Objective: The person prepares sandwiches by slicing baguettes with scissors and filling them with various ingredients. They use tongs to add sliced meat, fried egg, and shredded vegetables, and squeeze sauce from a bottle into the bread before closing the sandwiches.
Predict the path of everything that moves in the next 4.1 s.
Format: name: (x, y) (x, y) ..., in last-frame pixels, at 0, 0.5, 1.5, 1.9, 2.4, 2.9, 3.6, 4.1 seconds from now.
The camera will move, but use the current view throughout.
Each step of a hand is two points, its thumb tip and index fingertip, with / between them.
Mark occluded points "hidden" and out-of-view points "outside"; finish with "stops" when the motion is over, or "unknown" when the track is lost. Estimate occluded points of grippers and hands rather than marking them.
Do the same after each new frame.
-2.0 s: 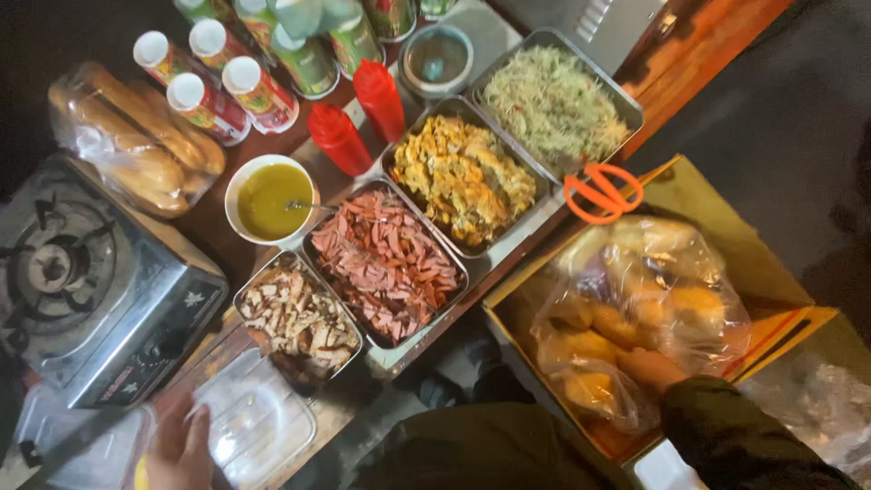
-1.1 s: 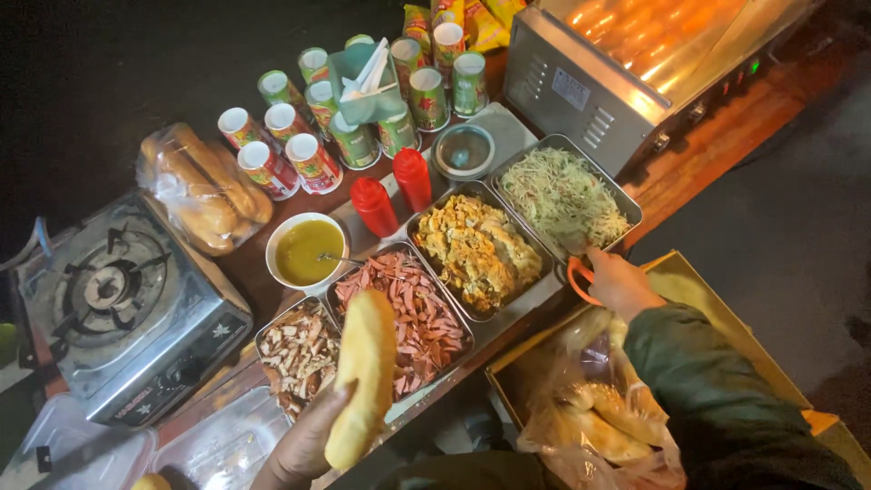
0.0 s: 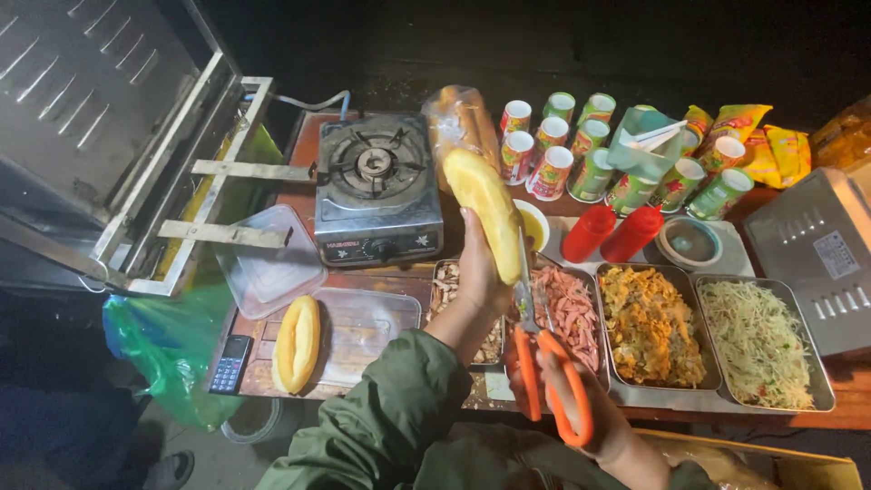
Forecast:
baguette sandwich roll: (486, 211) (504, 248) (560, 328) (482, 329) (510, 313) (534, 289) (513, 332) (494, 322)
orange-handled scissors: (536, 340) (541, 340) (622, 388) (746, 421) (764, 416) stops
left hand: (460, 210)/(506, 210) (484, 244)/(504, 231) (581, 322)/(577, 297) (482, 275)/(483, 275) (481, 242)/(515, 268) (572, 320)/(524, 262) (509, 321)/(500, 274) (487, 335)/(481, 314)
right hand: (526, 394)/(547, 355) (549, 335)/(523, 367) (626, 380)/(598, 413) (738, 418)/(749, 432) (660, 346)/(671, 344) (553, 342)/(561, 279) (518, 319)/(528, 281) (508, 290)/(523, 267)

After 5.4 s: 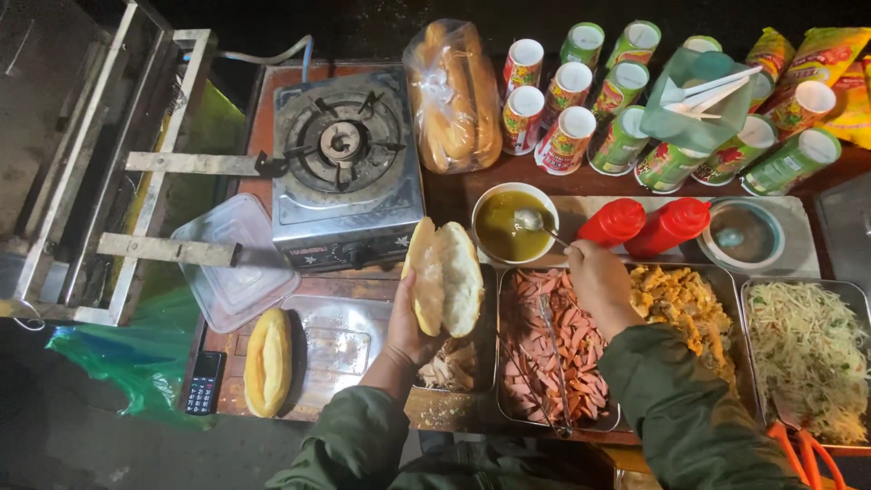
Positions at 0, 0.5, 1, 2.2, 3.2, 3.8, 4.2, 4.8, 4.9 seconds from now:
baguette sandwich roll: (444, 278) (453, 253) (471, 241) (425, 303) (428, 350) (514, 351) (540, 353) (544, 354) (531, 354)
metal spoon: (544, 229) (540, 229) (510, 242) (548, 246) stops
metal tongs: (553, 357) (553, 357) (553, 357) (553, 357) (695, 433) (718, 357) (752, 388) (739, 348) (708, 334)
left hand: (412, 268)/(446, 268) (419, 236)/(457, 240) (428, 230)/(472, 236) (384, 283)/(437, 292) (388, 339)/(426, 334) (482, 338)/(512, 334) (510, 324)/(542, 337) (504, 319)/(549, 336) (497, 322)/(533, 334)
right hand: (565, 250)/(566, 250) (573, 250)/(571, 249) (547, 252)/(543, 250) (549, 385)/(588, 340) (715, 488)/(746, 464) (753, 402)/(746, 378) (807, 458)/(792, 423) (748, 401)/(766, 387) (725, 376)/(735, 367)

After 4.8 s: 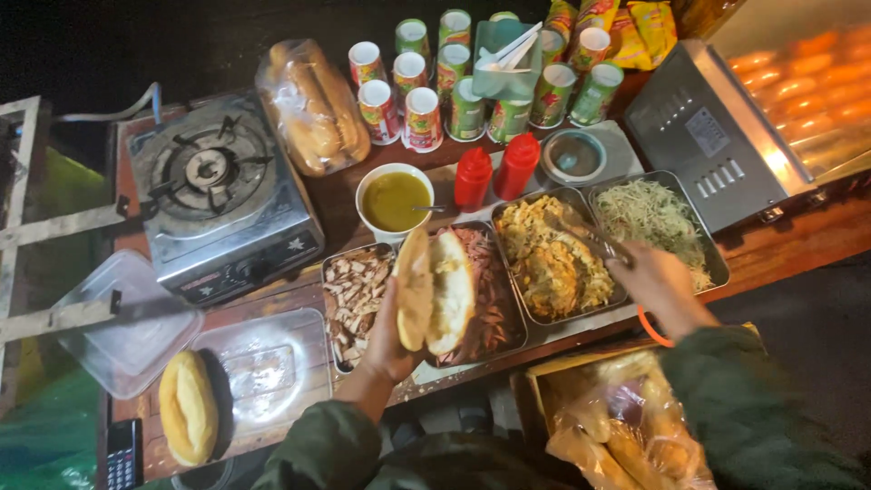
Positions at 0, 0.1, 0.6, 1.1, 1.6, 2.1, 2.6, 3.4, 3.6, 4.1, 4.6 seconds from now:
baguette sandwich roll: (434, 290) (424, 294) (426, 288) (409, 274) (369, 276) (360, 269) (359, 271) (322, 269) (336, 272) (342, 271) (391, 279)
metal tongs: (588, 238) (567, 238) (615, 246) (513, 298) (471, 274) (465, 276) (599, 257) (423, 333) (441, 304) (457, 299) (455, 263)
left hand: (386, 267)/(439, 277) (382, 272)/(425, 279) (389, 281)/(431, 275) (366, 269)/(413, 259) (312, 281)/(370, 257) (302, 277)/(370, 259) (299, 279)/(363, 253) (263, 289)/(312, 242) (279, 286)/(331, 249) (281, 290)/(341, 248) (327, 279)/(399, 263)
right hand: (603, 275)/(616, 261) (586, 264)/(595, 257) (648, 271)/(637, 274) (570, 335)/(557, 306) (526, 323)/(513, 288) (530, 335)/(515, 294) (634, 301)/(640, 275) (469, 379)/(463, 339) (491, 351)/(484, 315) (512, 357)/(502, 311) (495, 313)/(495, 274)

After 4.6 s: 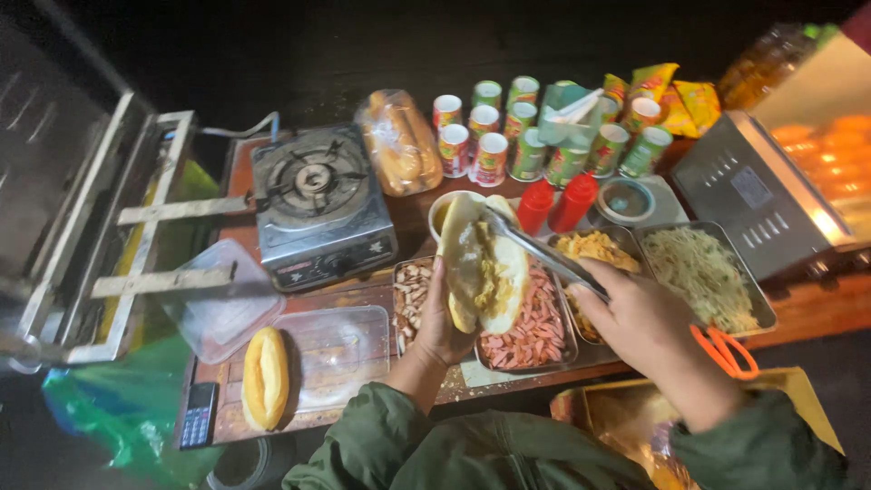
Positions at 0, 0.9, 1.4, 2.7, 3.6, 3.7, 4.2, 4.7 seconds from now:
baguette sandwich roll: (483, 264) (485, 274) (503, 262) (440, 275) (432, 296) (423, 299) (354, 345) (388, 307)
metal tongs: (542, 253) (735, 292) (688, 263) (584, 280) (557, 300) (545, 317) stops
red squeeze bottle: (533, 208) (533, 208) (533, 208) (533, 208) (533, 208) (533, 208) (531, 211) (565, 157)
left hand: (435, 254)/(488, 255) (457, 265)/(472, 263) (473, 252)/(505, 256) (402, 276)/(441, 262) (389, 289)/(430, 290) (384, 301)/(416, 291) (315, 357)/(347, 331) (354, 315)/(386, 298)
right hand: (578, 291)/(577, 263) (757, 318)/(755, 320) (734, 312)/(735, 291) (616, 310)/(614, 292) (555, 353)/(560, 319) (546, 344)/(545, 302) (514, 207)/(514, 209) (554, 176)/(563, 150)

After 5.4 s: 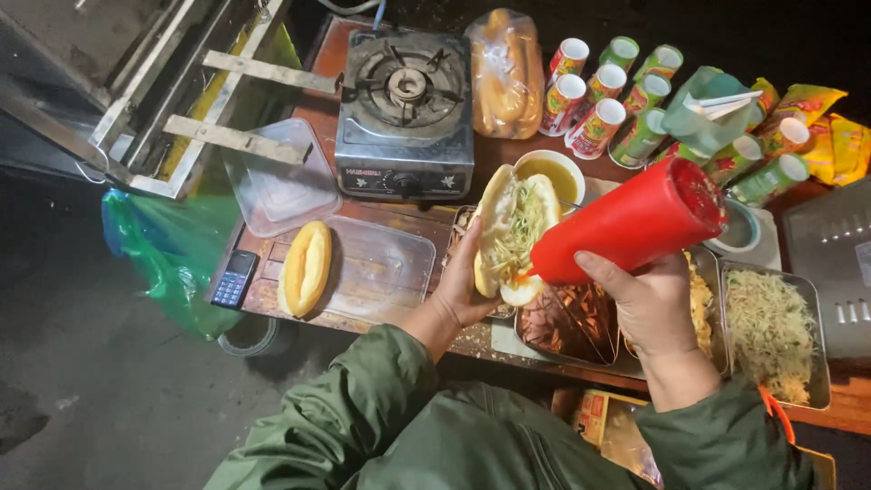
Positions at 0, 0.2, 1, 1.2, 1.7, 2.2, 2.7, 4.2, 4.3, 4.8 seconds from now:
baguette sandwich roll: (516, 234) (519, 238) (495, 256) (454, 264) (412, 276) (444, 279) (444, 286) (494, 283) (486, 283) (468, 283)
metal tongs: (578, 324) (578, 324) (578, 324) (578, 324) (574, 295) (586, 318) (590, 308) (602, 275) (637, 273) (638, 294)
red squeeze bottle: (629, 225) (660, 203) (649, 205) (629, 217) (624, 210) stops
left hand: (478, 214)/(521, 229) (481, 220)/(523, 233) (463, 234)/(496, 252) (423, 262)/(451, 260) (375, 266)/(410, 267) (409, 261)/(446, 274) (413, 265)/(447, 277) (467, 261)/(497, 282) (453, 264)/(482, 281) (442, 260)/(472, 277)
right hand: (581, 259)/(614, 216) (608, 229)/(648, 185) (633, 207)/(652, 209) (621, 217)/(649, 195) (585, 328)/(603, 301) (605, 358)/(617, 346) (611, 345)/(612, 323) (645, 316)/(638, 286) (663, 317)/(662, 290) (659, 326)/(660, 308)

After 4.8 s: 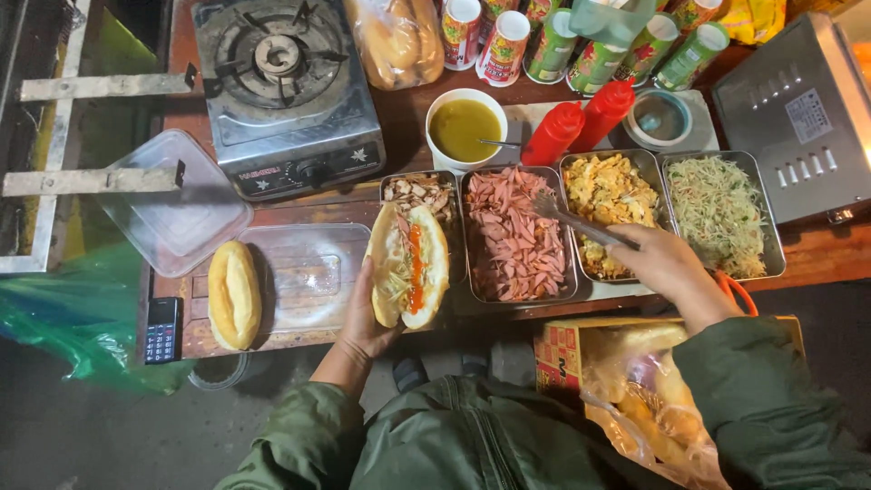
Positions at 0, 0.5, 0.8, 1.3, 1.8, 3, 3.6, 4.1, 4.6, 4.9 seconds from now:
baguette sandwich roll: (407, 265) (420, 262) (440, 261) (428, 261) (435, 256) (413, 253) (422, 250) (421, 250) (413, 247) (376, 260)
metal tongs: (582, 225) (578, 241) (522, 258) (573, 251) (556, 253) (563, 267) (544, 263) (510, 273) (486, 306) (511, 259)
left hand: (370, 252)/(412, 256) (382, 250)/(420, 257) (404, 250)/(438, 251) (394, 252)/(425, 255) (404, 249)/(428, 252) (369, 249)/(410, 250) (388, 247)/(420, 240) (385, 248)/(421, 238) (378, 247)/(407, 242) (338, 265)/(382, 256)
right hand: (608, 254)/(607, 234) (613, 269)/(606, 251) (573, 290)/(554, 259) (597, 273)/(597, 253) (614, 294)/(592, 268) (589, 297)/(586, 271) (611, 300)/(589, 271) (559, 308)/(541, 274) (535, 332)/(514, 305) (553, 289)/(543, 257)

